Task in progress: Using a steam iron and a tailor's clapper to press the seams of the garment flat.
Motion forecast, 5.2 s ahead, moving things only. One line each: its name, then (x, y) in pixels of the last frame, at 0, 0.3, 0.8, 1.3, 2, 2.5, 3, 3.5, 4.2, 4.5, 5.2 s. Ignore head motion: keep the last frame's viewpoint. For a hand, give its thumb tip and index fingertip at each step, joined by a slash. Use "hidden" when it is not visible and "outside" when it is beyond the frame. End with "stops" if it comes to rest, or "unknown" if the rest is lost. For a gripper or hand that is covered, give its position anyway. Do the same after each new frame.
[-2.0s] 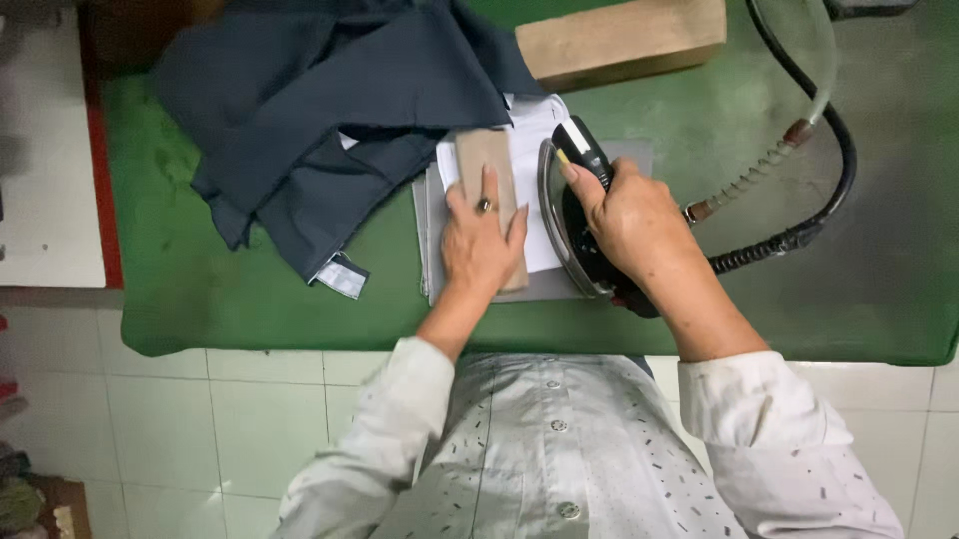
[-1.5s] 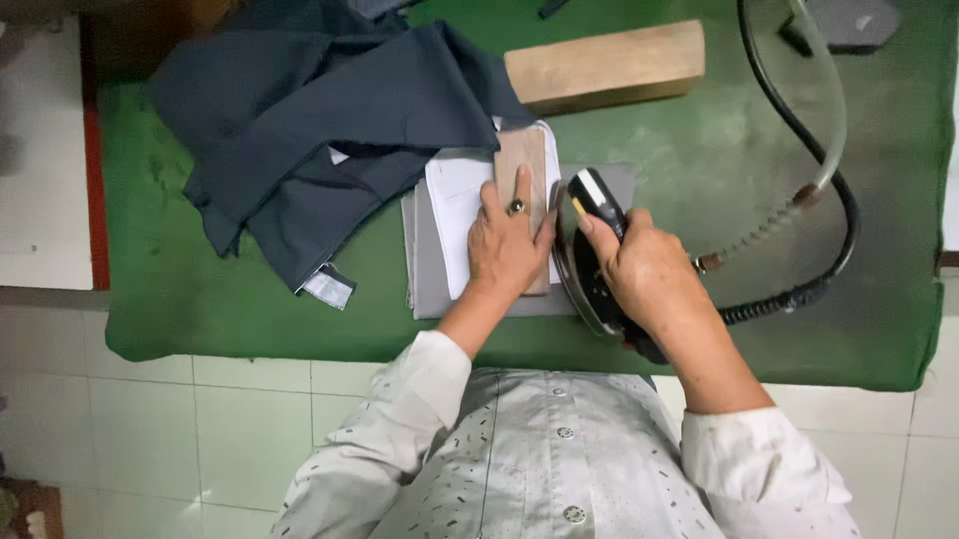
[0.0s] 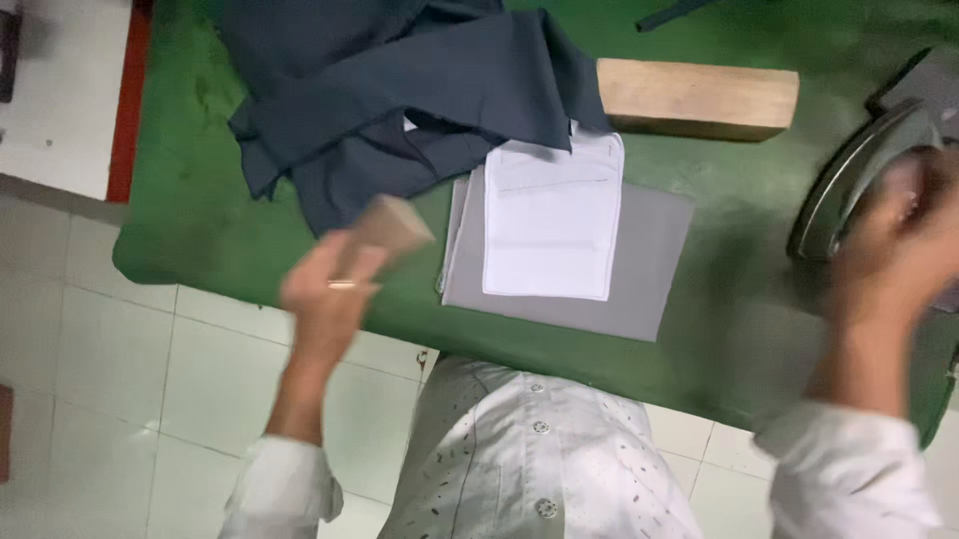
small wooden clapper: (375, 243) (244, 194) (237, 200) stops
large wooden block: (697, 99) (697, 99) (755, 73) (799, 117) stops
navy trousers with white pocket lining: (405, 97) (405, 97) (413, 92) (406, 84) (350, 107) (331, 104) (482, 33) (511, 143) (497, 169) (508, 158) (508, 158)
left hand: (376, 266)/(356, 247) (261, 226)/(242, 187) (454, 124)/(461, 78) (456, 80)/(445, 74) (86, 209)/(125, 176) unknown
right hand: (896, 184)/(886, 200) (644, 201)/(652, 181) (641, 123)/(671, 73) (586, 145)/(599, 85) (486, 140)/(492, 138) (482, 303)/(489, 296) (938, 148)/outside (655, 288)/(641, 273) (604, 225)/(613, 193) (612, 259)/(664, 218) (560, 292)/(615, 236)

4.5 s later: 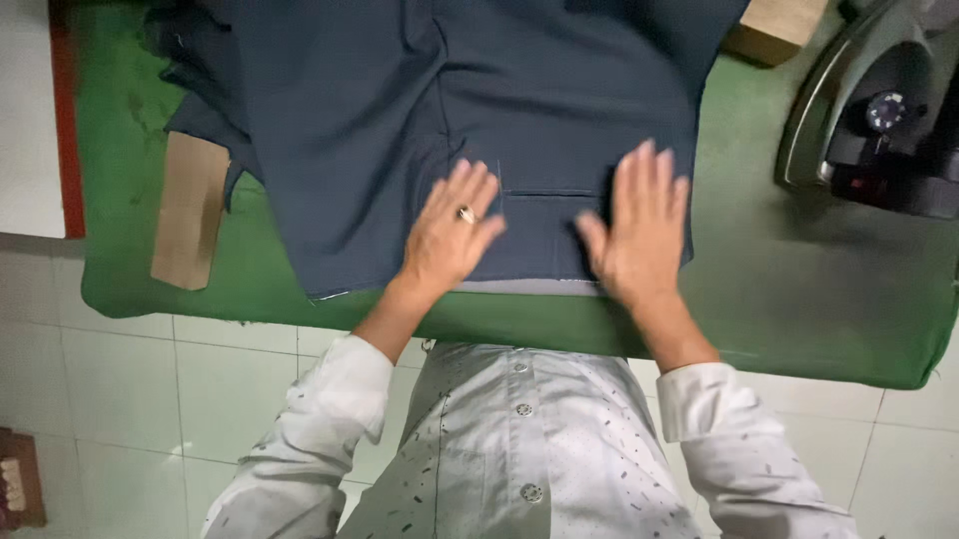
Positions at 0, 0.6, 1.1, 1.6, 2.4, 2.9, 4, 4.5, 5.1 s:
long grey press cloth: hidden hidden hidden outside outside outside (539, 167) (541, 143) (534, 239)
left hand: (505, 237)/(497, 184) (494, 258)/(485, 202) (490, 221)/(481, 226) outside unknown
right hand: (590, 216)/(638, 164) (541, 259)/(590, 192) (493, 253)/(512, 195) (480, 250)/(493, 187) (481, 249)/(495, 187) (552, 172)/(592, 115) (600, 169)/(595, 171) (782, 205)/(802, 190) (578, 262)/(576, 222)

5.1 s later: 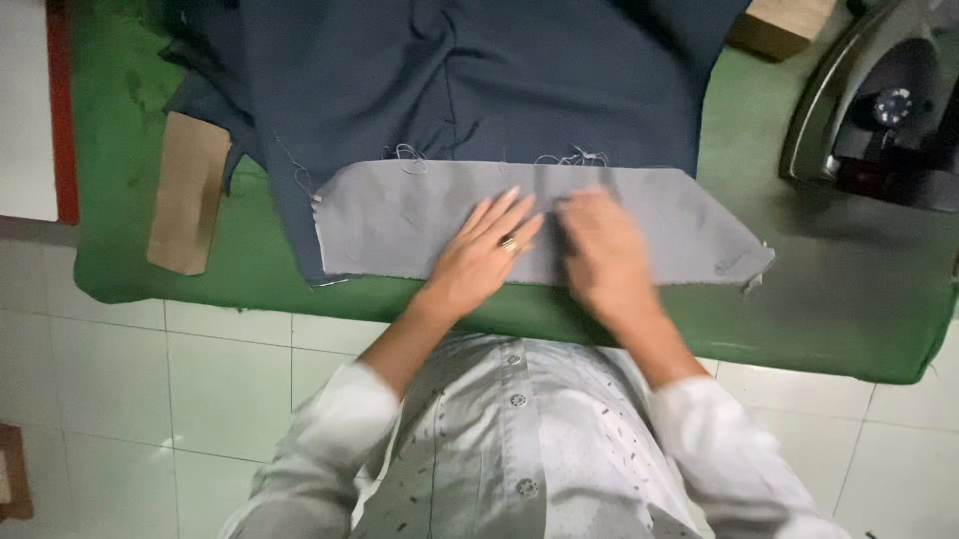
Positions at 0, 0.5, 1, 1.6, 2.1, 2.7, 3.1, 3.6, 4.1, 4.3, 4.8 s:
steam iron: (881, 108) (881, 108) (875, 129) (583, 227) (556, 222) (544, 211) (545, 218) (550, 221) (553, 255) (550, 251) (606, 268)
long grey press cloth: (539, 225) (527, 221) (527, 221) (527, 221) (527, 221) (527, 221) (527, 221) (527, 221) (531, 214) (529, 216) (537, 248)
left hand: (515, 246)/(519, 211) (549, 255)/(557, 200) (560, 247)/(562, 197) (498, 235)/(492, 186) (492, 235)/(470, 183) (497, 282)/(485, 264) (488, 277)/(482, 260) (549, 282)/(532, 273) (471, 188)/(466, 159) (469, 190)/(464, 167) (484, 285)/(487, 284)
right hand: (584, 248)/(583, 207) (731, 236)/(758, 216) outside/(944, 77) (552, 248)/(584, 224) (532, 246)/(558, 224) (494, 235)/(543, 216) (491, 234)/(542, 221) (486, 238)/(534, 224) (500, 284)/(542, 265) (500, 286)/(545, 265) (551, 298)/(598, 281)

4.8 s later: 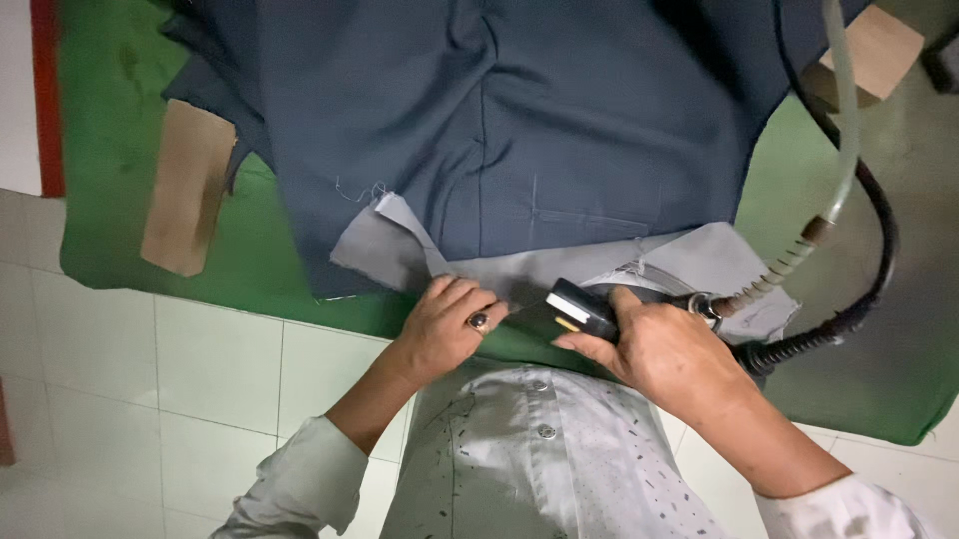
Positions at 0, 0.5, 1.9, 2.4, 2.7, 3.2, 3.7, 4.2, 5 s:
steam iron: (629, 317) (605, 294) (571, 275) (639, 282) (654, 283) (650, 277) (613, 264) (590, 248) (576, 314)
long grey press cloth: (554, 277) (560, 244) (558, 253) (558, 253) (558, 253) (558, 253) (558, 253) (558, 253) (571, 250)
left hand: (500, 322)/(502, 318) (503, 250)/(490, 253) (495, 270)/(490, 223) (562, 291)/(544, 231) (562, 290)/(546, 231) (563, 289)/(546, 230) (540, 290)/(521, 241) (560, 348)/(578, 320) (486, 275)/(473, 284)
right hand: (572, 350)/(621, 333) (553, 322)/(604, 315) (525, 271)/(580, 279) (606, 281)/(655, 284) (622, 279)/(674, 280) (614, 285)/(667, 273) (573, 280)/(628, 260) (544, 279)/(600, 248) (534, 319)/(585, 310)

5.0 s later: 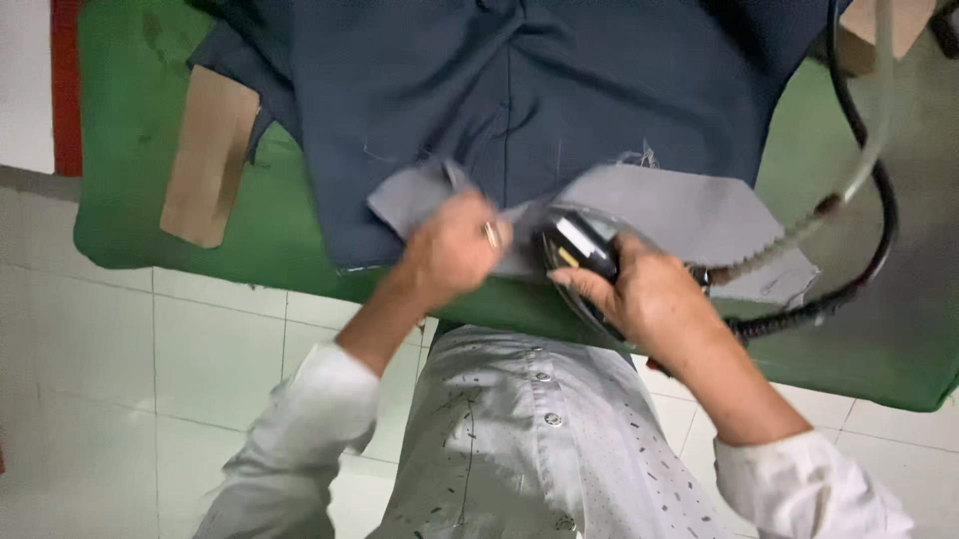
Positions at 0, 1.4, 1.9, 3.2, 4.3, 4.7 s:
steam iron: (602, 274) (581, 268) (575, 246) (695, 277) (703, 231) (690, 224)
long grey press cloth: (592, 217) (610, 227) (622, 221) (614, 225) stops
left hand: (511, 238)/(498, 249) (561, 137)/(596, 119) (519, 170)/(530, 145) (622, 251)/(620, 201) (604, 259)/(600, 201) (611, 262)/(605, 204)
right hand: (561, 278)/(610, 272) (557, 253)/(596, 291) (553, 217)/(592, 250) (678, 255)/(711, 274) (694, 197)/(721, 224) (692, 176)/(714, 208)

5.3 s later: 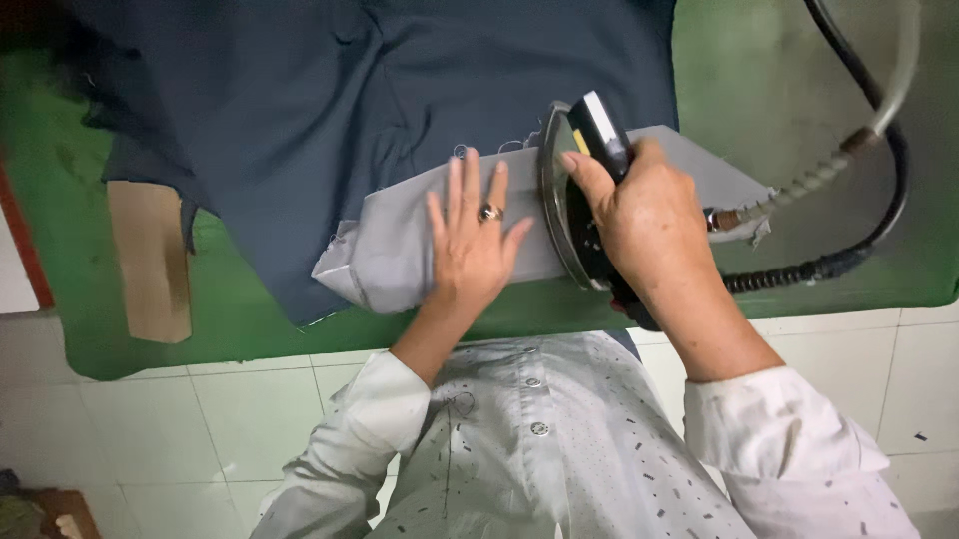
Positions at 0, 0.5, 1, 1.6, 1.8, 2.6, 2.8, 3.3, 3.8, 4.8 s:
steam iron: (602, 207) (606, 186) (677, 216) (711, 245) (695, 257) (559, 187) (539, 163) (506, 152) (481, 168) (464, 169)
long grey press cloth: (532, 217) (522, 222) (588, 246) (618, 261) (605, 242) (489, 173) (494, 192) (494, 192) (494, 192) (508, 188)
left hand: (528, 225)/(498, 168) (438, 211)/(417, 203) (641, 327)/(630, 302) (672, 356)/(659, 311) (612, 324)/(599, 299) (403, 135)/(381, 99) (490, 210)/(460, 158) (495, 240)/(446, 194) (479, 240)/(440, 194) (335, 199)/(323, 193)
right hand: (571, 161)/(623, 180) (580, 118)/(629, 153) (652, 154)/(688, 180) (689, 186)/(719, 224) (685, 195)/(720, 218) (515, 166)/(585, 173) (485, 146)/(568, 143) (439, 162)/(524, 136) (411, 142)/(489, 133) (395, 101)/(458, 127)

